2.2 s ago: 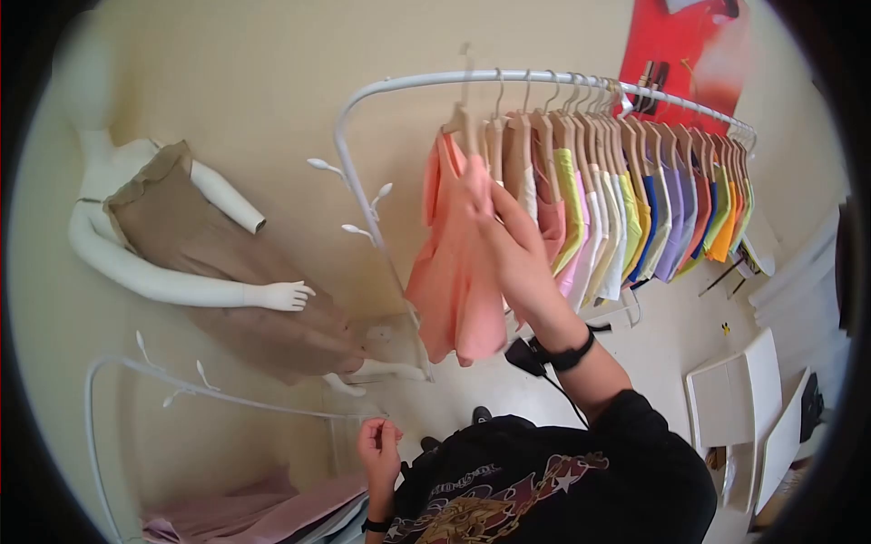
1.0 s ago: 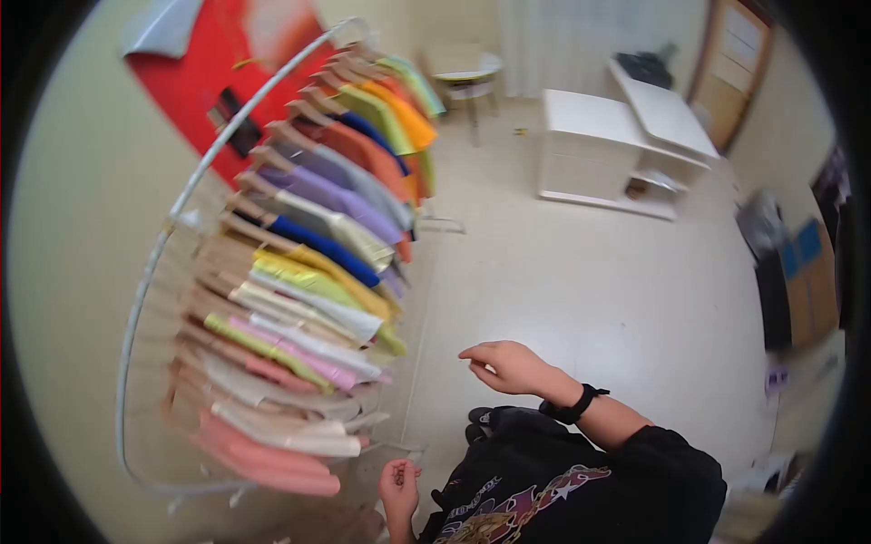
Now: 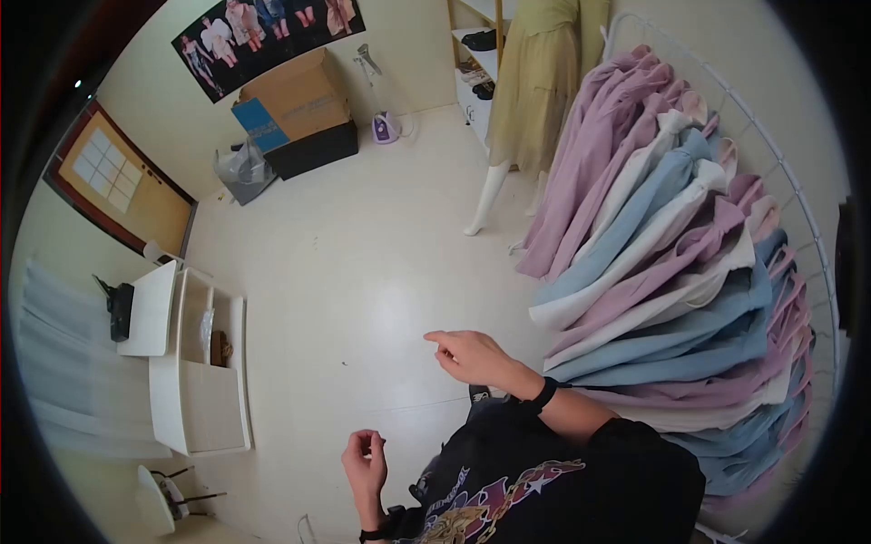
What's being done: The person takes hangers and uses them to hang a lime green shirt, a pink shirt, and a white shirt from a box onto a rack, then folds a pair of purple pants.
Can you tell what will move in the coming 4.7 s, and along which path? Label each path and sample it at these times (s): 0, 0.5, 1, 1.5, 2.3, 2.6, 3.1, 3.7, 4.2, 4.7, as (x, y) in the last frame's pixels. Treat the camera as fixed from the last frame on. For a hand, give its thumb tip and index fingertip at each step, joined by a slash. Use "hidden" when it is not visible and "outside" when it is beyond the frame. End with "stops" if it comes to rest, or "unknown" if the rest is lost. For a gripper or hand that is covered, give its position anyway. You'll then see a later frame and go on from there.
purple pants: (596, 174) (596, 174) (596, 174) (596, 174) (601, 123) (592, 154) (459, 201) (381, 163) (307, 224) (281, 251)
pink plastic hanger: hidden hidden hidden (591, 27) outside (575, 6) (437, 119) (365, 95) (258, 150) (225, 200)
left hand: (373, 436)/(375, 438) (374, 319)/(372, 319) (312, 246)/(308, 245) (335, 210)/(333, 210) (391, 151)/(390, 151) (406, 141)/(405, 141) (391, 68)/(409, 55) (307, 122)/(312, 129) (237, 214)/(236, 218) (217, 263)/(218, 262)
right hand: (443, 355)/(430, 340) (475, 294)/(473, 285) (426, 180)/(432, 170) (526, 99)/(548, 91) (596, 43)/(603, 50) (557, 57)/(568, 61) (415, 113)/(438, 125) (385, 99)/(387, 101) (276, 150)/(274, 153) (242, 191)/(246, 190)

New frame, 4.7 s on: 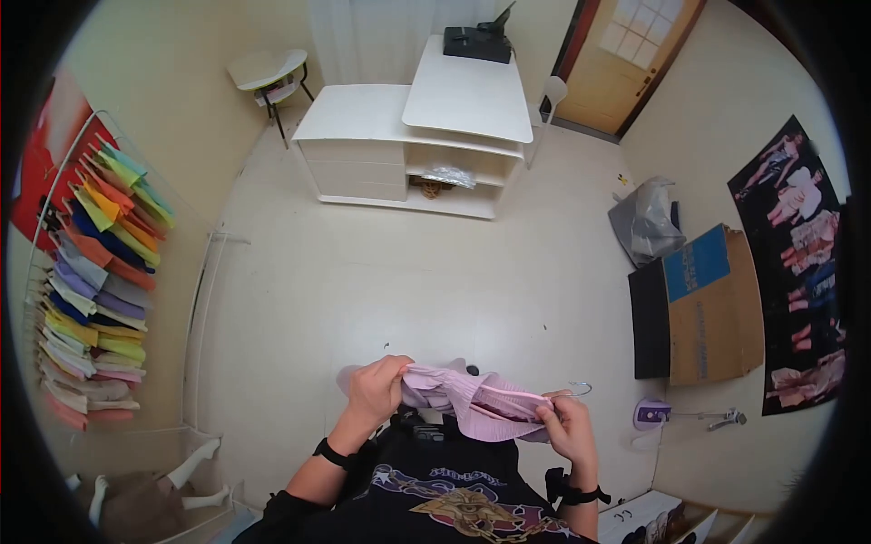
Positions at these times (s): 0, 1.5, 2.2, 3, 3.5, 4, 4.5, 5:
purple pants: (460, 398) (436, 116) (386, 98) (359, 91) (344, 97) (385, 38) (449, 32) (447, 57)
pink plastic hanger: (520, 397) (499, 27) (484, 93) (464, 69) stops
left hand: (404, 365)/(408, 364) (423, 94)/(425, 98) (397, 80)/(381, 78) (343, 57)/(343, 56) (307, 97)/(301, 97) (347, 35)/(345, 32) (426, 9)/(420, 10) (449, 45)/(447, 48)
right hand: (541, 409)/(542, 410) (523, 40)/(518, 45) (502, 97)/(506, 94) (387, 86)/(380, 77) (364, 69)/(360, 70) (418, 11)/(416, 2) (475, 10)/(481, 10) (452, 43)/(454, 40)

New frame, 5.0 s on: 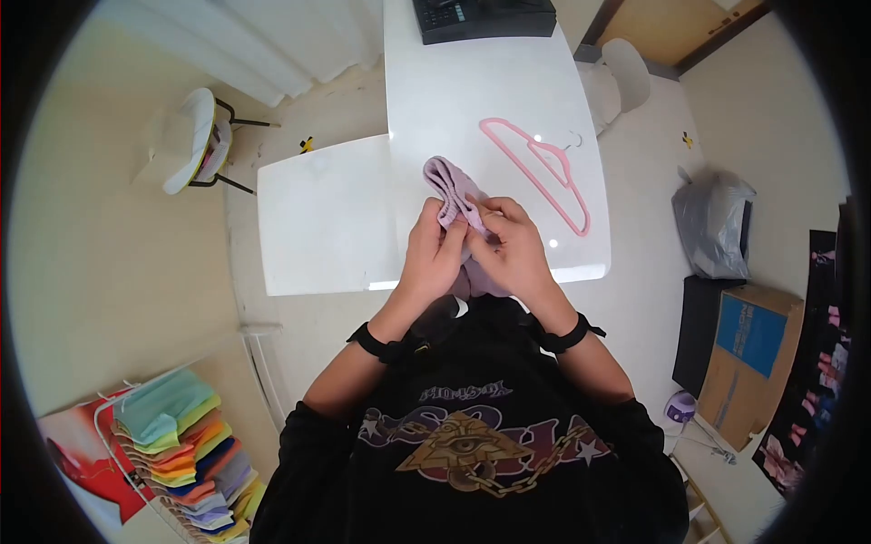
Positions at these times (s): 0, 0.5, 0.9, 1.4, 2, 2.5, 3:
purple pants: (459, 211) (494, 222) (663, 328) (525, 538) (650, 455) (707, 417) (757, 414)
left hand: (459, 217)/(455, 212) (429, 252)/(449, 245) (482, 268)/(508, 275) (563, 314)/(583, 319) (650, 439)/(649, 443) (703, 397)/(701, 399) (763, 386)/(763, 376)
right hand: (468, 233)/(470, 198) (550, 161)/(554, 135) unknown

